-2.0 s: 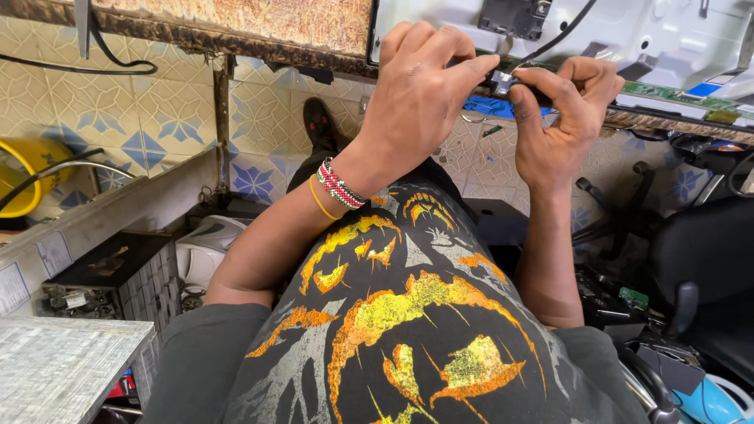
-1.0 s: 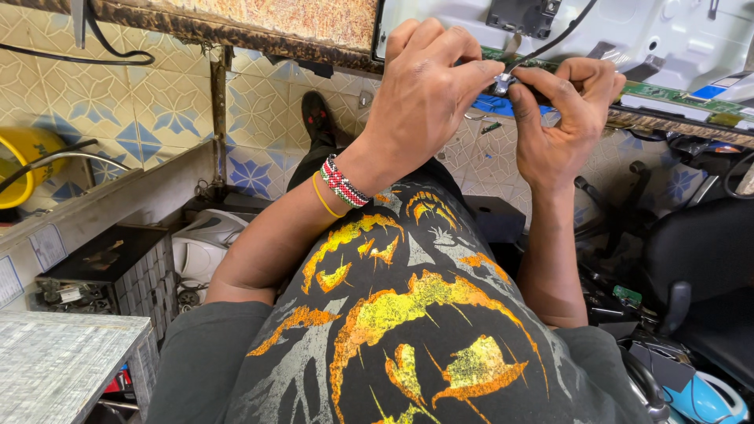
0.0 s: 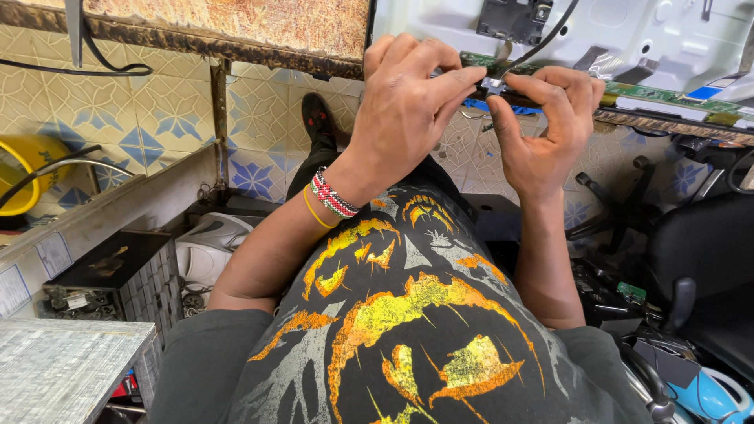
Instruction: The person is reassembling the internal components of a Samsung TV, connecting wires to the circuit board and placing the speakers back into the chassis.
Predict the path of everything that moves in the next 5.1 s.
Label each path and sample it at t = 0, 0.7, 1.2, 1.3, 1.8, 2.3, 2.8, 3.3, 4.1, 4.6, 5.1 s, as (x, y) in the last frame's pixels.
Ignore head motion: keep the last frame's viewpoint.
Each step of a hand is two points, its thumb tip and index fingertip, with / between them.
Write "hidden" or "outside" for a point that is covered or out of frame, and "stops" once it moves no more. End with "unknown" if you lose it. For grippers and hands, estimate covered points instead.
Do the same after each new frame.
black flat cable with small connector ends: (544, 42) (541, 41) (556, 30) (556, 30) (560, 30) (570, 49) (559, 44) (560, 43) (553, 34) (554, 35) (546, 38)
left hand: (478, 91)/(486, 78) (488, 87)/(489, 86) (494, 78)/(492, 63) (498, 55)/(500, 42) outside outside outside outside outside outside outside
right hand: (492, 102)/(511, 85) (492, 99)/(509, 85) (574, 73)/(581, 57) (615, 21)/outside outside (613, 4)/outside outside outside outside outside outside

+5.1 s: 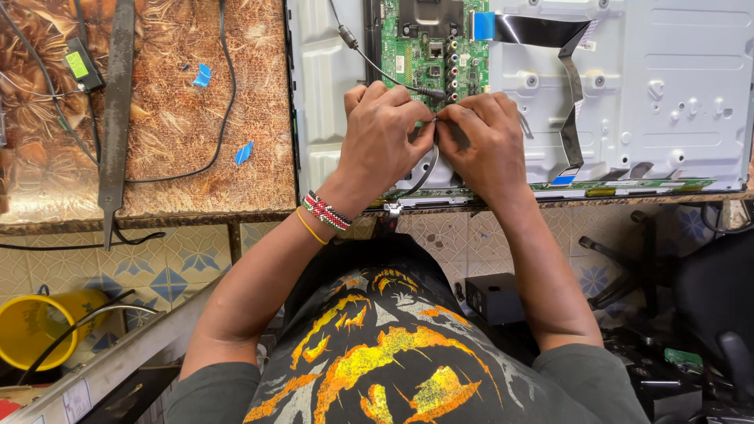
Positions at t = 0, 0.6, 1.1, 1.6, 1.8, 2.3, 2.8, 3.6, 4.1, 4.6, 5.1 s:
black wired module with green label: (81, 65) (81, 65) (81, 65) (81, 65) (81, 65) (81, 65) (81, 65) (81, 65) (81, 65) (81, 65) (318, 237)
small metal blade: (525, 126) (525, 126) (525, 126) (525, 126) (525, 126) (525, 126) (523, 115) (310, 117) (166, 119) (187, 108) (187, 108)
left hand: (432, 128)/(429, 131) (431, 127)/(434, 130) (439, 125)/(436, 127) (306, 228)/(305, 220) (290, 222)/(291, 216) (280, 183)/(283, 179) (275, 163)/(276, 156) (368, 183)/(370, 177) (183, 133)/(173, 133) (5, 56)/(21, 84) (302, 153)/(306, 150)
right hand: (444, 124)/(442, 118) (443, 124)/(445, 115) (472, 135)/(468, 124) (580, 133)/(586, 125) (680, 138)/(678, 128) (626, 145)/(631, 133) (531, 126)/(532, 117) (448, 187)/(440, 161) (465, 160)/(459, 160) (483, 167)/(474, 165) (519, 137)/(501, 131)

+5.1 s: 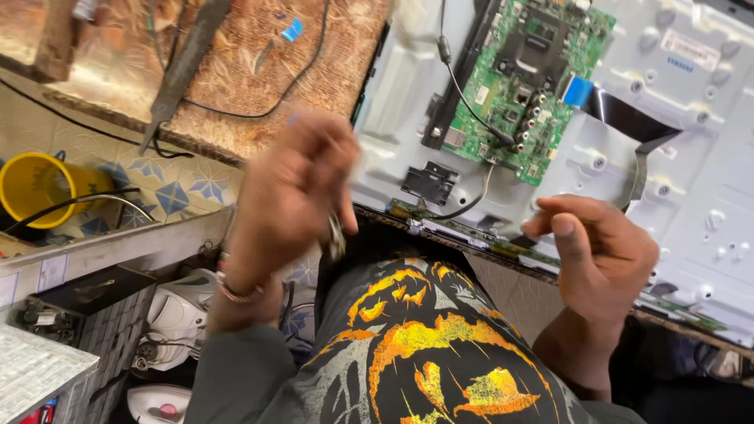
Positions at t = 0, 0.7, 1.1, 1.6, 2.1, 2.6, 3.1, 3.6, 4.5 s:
black wired module with green label: (333, 239) (395, 246) (422, 249) (416, 273) (417, 273) (415, 275) (417, 277) (409, 263) (480, 243)
left hand: (355, 160)/(358, 156) (422, 230)/(424, 220) (467, 261)/(474, 225) (451, 257)/(456, 217) (454, 256)/(460, 219) (451, 257)/(457, 220) (453, 257)/(459, 222) (412, 266)/(427, 229) (436, 225)/(434, 197)
right hand: (563, 225)/(548, 210) (497, 205)/(499, 193) (534, 185)/(537, 180) (510, 179)/(509, 179) (511, 176)/(510, 173) (507, 177)/(512, 169) (508, 174)/(512, 168) (471, 236)/(473, 216) (484, 259)/(492, 236)

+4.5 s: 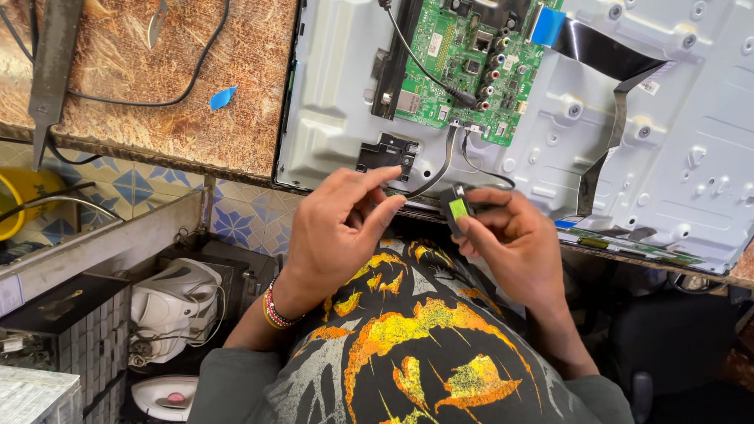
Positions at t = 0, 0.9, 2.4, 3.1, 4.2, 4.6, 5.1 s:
black wired module with green label: (457, 210) (419, 181) (381, 152) (393, 163) (384, 158) (387, 160) (387, 164)
left hand: (403, 206)/(397, 174) (409, 172)/(420, 157) (366, 142)/(361, 124) (324, 173)/(328, 150) (368, 163)/(359, 146) (370, 168)/(363, 149) (372, 174)/(365, 155)
right hand: (462, 232)/(469, 204) (439, 201)/(435, 175) (452, 162)/(456, 148) (399, 181)/(393, 152) (390, 172)/(406, 159) (400, 178)/(414, 161) (400, 183)/(414, 166)

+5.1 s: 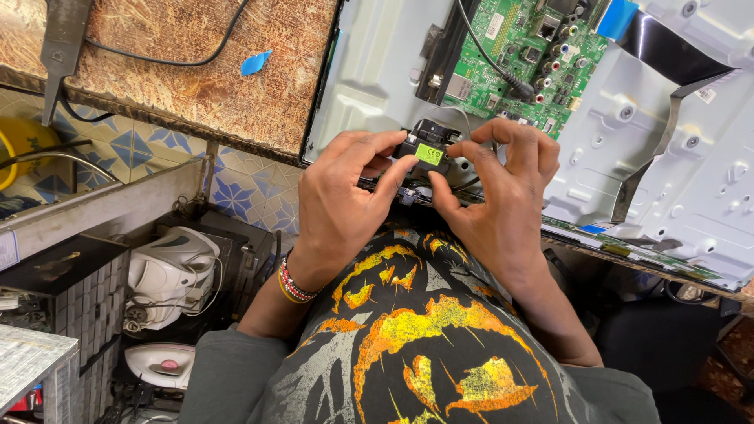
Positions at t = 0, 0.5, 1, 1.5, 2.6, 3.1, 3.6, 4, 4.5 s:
left hand: (411, 164)/(405, 143) (393, 164)/(404, 137) (402, 155)/(400, 140) (409, 153)/(398, 142) (410, 154)/(405, 134) (345, 157)/(347, 151) (207, 164)/(191, 115) (139, 138)/(147, 120) (177, 151)/(195, 131)
right hand: (436, 176)/(454, 159) (436, 172)/(455, 151) (433, 168)/(442, 142) (432, 171)/(441, 145) (456, 173)/(476, 143) (452, 173)/(462, 150) (483, 186)/(479, 201) (398, 205)/(415, 177) (412, 198)/(432, 172)

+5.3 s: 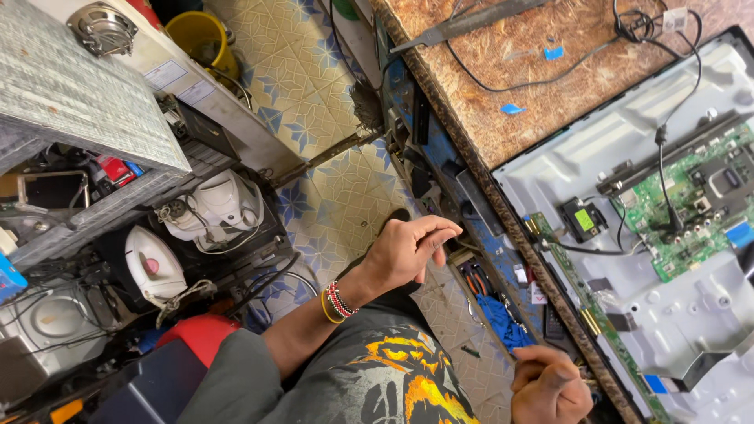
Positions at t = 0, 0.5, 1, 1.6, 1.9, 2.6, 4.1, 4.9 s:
left hand: (451, 241)/(460, 242) (463, 219)/(476, 230) (434, 181)/(454, 200) (431, 148)/(449, 174) (458, 160)/(465, 181) (374, 65)/(380, 77) (382, 149)/(390, 152) (609, 278)/(632, 225)
right hand: (574, 378)/(518, 357) (589, 378)/(532, 357) (541, 318)/(493, 301) (513, 299)/(478, 294) (521, 303)/(484, 296) (529, 304)/(495, 303) (653, 230)/(664, 231) (638, 224)/(661, 230)

